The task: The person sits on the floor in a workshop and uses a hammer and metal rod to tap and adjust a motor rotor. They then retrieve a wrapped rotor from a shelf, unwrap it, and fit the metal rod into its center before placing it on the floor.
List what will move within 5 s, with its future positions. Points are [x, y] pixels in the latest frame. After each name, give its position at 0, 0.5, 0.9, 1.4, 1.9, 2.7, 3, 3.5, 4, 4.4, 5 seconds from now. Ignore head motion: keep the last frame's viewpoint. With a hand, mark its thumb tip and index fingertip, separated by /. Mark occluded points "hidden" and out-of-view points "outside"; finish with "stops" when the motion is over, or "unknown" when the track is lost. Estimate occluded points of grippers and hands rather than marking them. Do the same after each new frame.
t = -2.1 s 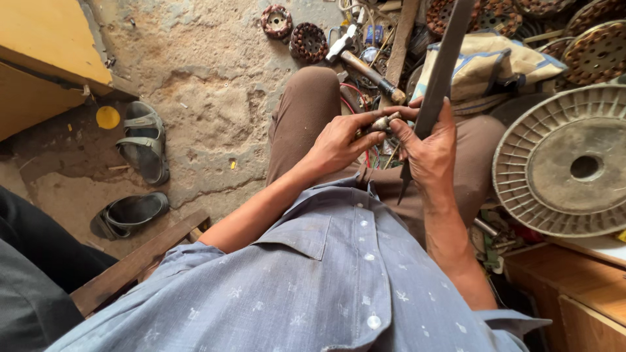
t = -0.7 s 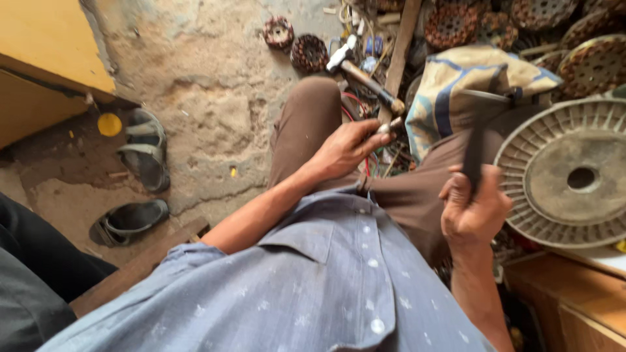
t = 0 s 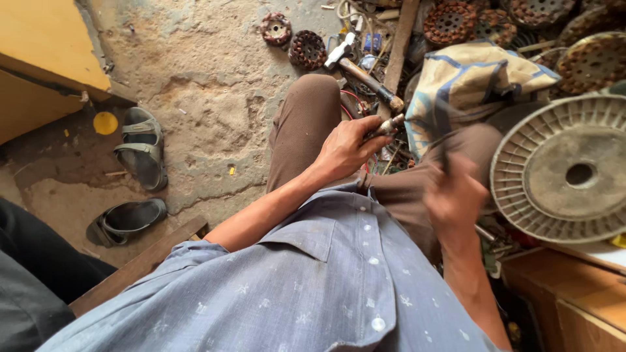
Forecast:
flat dark metal file: [442, 142] [447, 133] [447, 125] [447, 127] [431, 114] [447, 110] [401, 119] [466, 123] [397, 111] [417, 108] [451, 104]
metal rod shaft: [386, 126] [381, 122] [382, 119] [380, 117] [380, 117] [375, 117] [377, 118] [382, 116] [380, 115] [374, 113] [382, 115]
left hand: [389, 139]/[380, 132] [385, 135]/[378, 131] [386, 133]/[378, 126] [385, 129]/[378, 122] [381, 129]/[374, 115] [380, 128]/[372, 119] [382, 126]/[377, 119] [384, 127]/[380, 116] [383, 124]/[378, 112] [381, 124]/[375, 111] [383, 128]/[384, 108]
right hand: [435, 162]/[442, 156] [434, 156]/[439, 158] [433, 153]/[435, 159] [436, 155]/[444, 155] [436, 149]/[441, 151] [441, 150]/[442, 152] [417, 146]/[426, 145] [426, 141]/[432, 140] [414, 141]/[421, 142] [415, 135]/[423, 138] [429, 139]/[434, 138]

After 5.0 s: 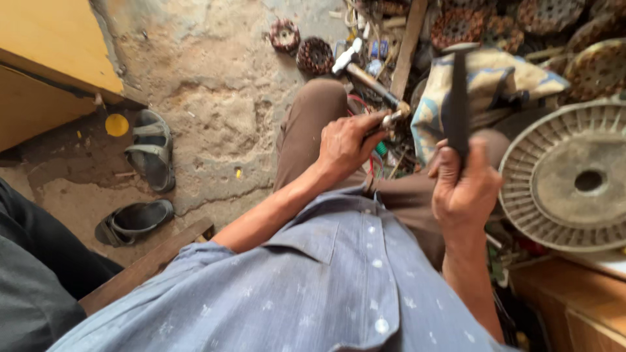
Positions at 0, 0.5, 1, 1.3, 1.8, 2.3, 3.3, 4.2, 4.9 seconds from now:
flat dark metal file: [457, 110] [444, 110] [424, 122] [447, 120] [479, 125] [419, 118] [502, 79] [402, 125] [439, 125]
metal rod shaft: [387, 120] [387, 119] [396, 119] [396, 115] [393, 113] [390, 113] [431, 122] [394, 111] [401, 106]
left hand: [388, 133]/[389, 113] [387, 131]/[388, 111] [389, 131]/[392, 108] [391, 128]/[393, 103] [389, 126]/[389, 100] [386, 125]/[390, 98] [393, 127]/[407, 109] [376, 105]/[388, 77] [377, 107]/[394, 79]
right hand: [435, 144]/[440, 143] [440, 147]/[444, 148] [430, 149]/[439, 146] [438, 148]/[442, 143] [442, 147]/[446, 144] [426, 147]/[436, 144] [462, 101]/[480, 92] [412, 156]/[424, 157] [420, 141]/[426, 146]

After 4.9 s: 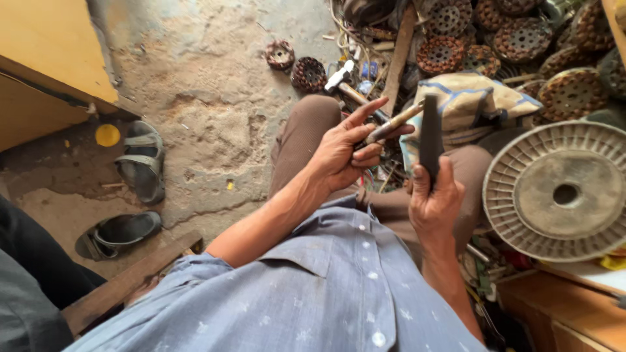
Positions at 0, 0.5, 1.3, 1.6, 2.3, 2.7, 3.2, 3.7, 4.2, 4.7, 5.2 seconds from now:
flat dark metal file: [429, 142] [404, 131] [410, 131] [400, 128] [375, 121] [416, 119] [411, 108] [456, 69] [414, 136] [391, 131] [487, 85]
metal rod shaft: [393, 123] [389, 116] [388, 114] [375, 108] [371, 100] [371, 105] [368, 101] [387, 114] [389, 118] [389, 106] [400, 117]
left hand: [370, 124]/[386, 98] [367, 118]/[383, 94] [363, 116]/[378, 92] [353, 107]/[365, 80] [347, 110]/[358, 84] [349, 111]/[363, 86] [347, 108]/[360, 82] [363, 115]/[376, 89] [367, 116]/[385, 93] [363, 112]/[379, 90] [373, 117]/[393, 97]
right hand: [412, 157]/[417, 162] [411, 150]/[412, 153] [415, 155]/[422, 157] [397, 151]/[409, 152] [392, 145]/[404, 148] [396, 144]/[404, 148] [398, 130]/[408, 138] [428, 109]/[436, 114] [416, 159]/[426, 165] [407, 156]/[418, 159] [438, 118]/[454, 122]

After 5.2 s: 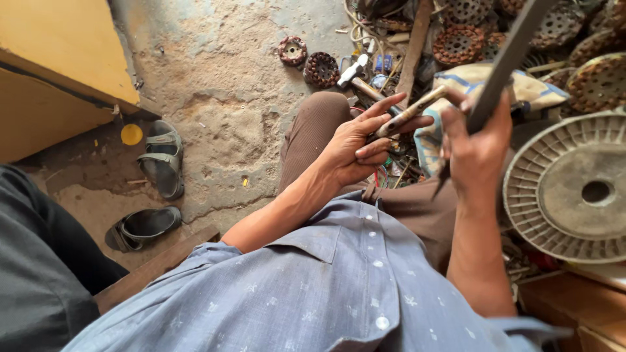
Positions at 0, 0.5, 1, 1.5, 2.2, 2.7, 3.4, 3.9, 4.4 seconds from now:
flat dark metal file: [497, 78] [454, 115] [452, 138] [416, 133] [445, 123] [437, 121] [484, 82] [484, 66] [409, 126]
metal rod shaft: [409, 112] [401, 116] [402, 115] [396, 109] [399, 112] [398, 106] [413, 105] [405, 106] [405, 106]
left hand: [381, 113]/[402, 92] [379, 116]/[394, 90] [381, 116]/[392, 92] [378, 114]/[387, 89] [378, 113]/[385, 86] [375, 113]/[385, 93] [385, 110]/[402, 87] [382, 110]/[399, 87] [381, 113]/[396, 93]
right hand: [445, 113]/[463, 117] [446, 135]/[454, 145] [426, 160]/[441, 164] [416, 156]/[430, 160] [419, 145]/[430, 151] [420, 142]/[428, 145] [434, 109]/[459, 107] [451, 104]/[461, 104] [427, 153]/[441, 158]

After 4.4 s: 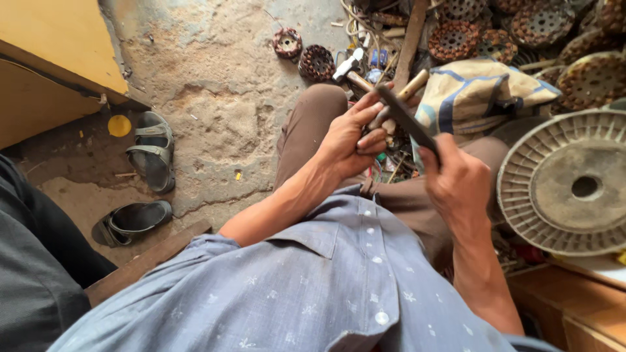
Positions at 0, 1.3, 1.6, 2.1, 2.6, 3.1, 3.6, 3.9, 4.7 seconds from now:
flat dark metal file: [405, 119] [416, 115] [400, 106] [449, 94] [619, 112] outside outside hidden hidden
metal rod shaft: [400, 99] [406, 98] [402, 91] [400, 93] [453, 95] [429, 123] [432, 134] [432, 123] [486, 124]
left hand: [376, 106]/[391, 85] [377, 101]/[396, 79] [375, 98]/[395, 77] [379, 98]/[388, 74] [435, 93]/[444, 75] [420, 121]/[432, 111] [430, 133]/[439, 134] [436, 129]/[445, 132] [484, 126]/[488, 141]
right hand: [422, 146]/[436, 151] [418, 134]/[425, 132] [415, 130]/[424, 134] [437, 129]/[446, 141] [566, 145]/[550, 145] outside/[606, 230] outside outside outside

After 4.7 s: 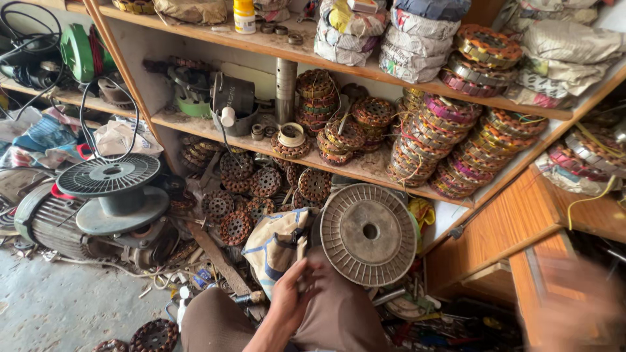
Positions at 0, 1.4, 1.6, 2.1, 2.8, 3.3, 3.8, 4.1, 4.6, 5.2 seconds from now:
metal rod shaft: [300, 260] [349, 238] [350, 238] [348, 239] [346, 239] [347, 237] [365, 220] [350, 231] [315, 239] [295, 219]
rotor wrapped in dark blue newspaper: [430, 6] [430, 6] [430, 6] [430, 6] outside [438, 11] [280, 151] [259, 222] [283, 245] [275, 268]
left hand: [301, 262]/[313, 266] outside outside [440, 23]/outside [437, 19]/outside [443, 52]/outside [242, 182]/[288, 150] [286, 253]/[225, 205] [308, 280]/[233, 237] [248, 286]/[272, 253]
right hand: [502, 260]/[509, 245] [352, 249]/[353, 246] [351, 249]/[353, 246] [351, 250]/[352, 249] [348, 249]/[349, 251] [350, 247]/[352, 248] [366, 233]/[361, 229] [336, 227]/[330, 228] [307, 243]/[298, 246] [275, 234]/[279, 229]

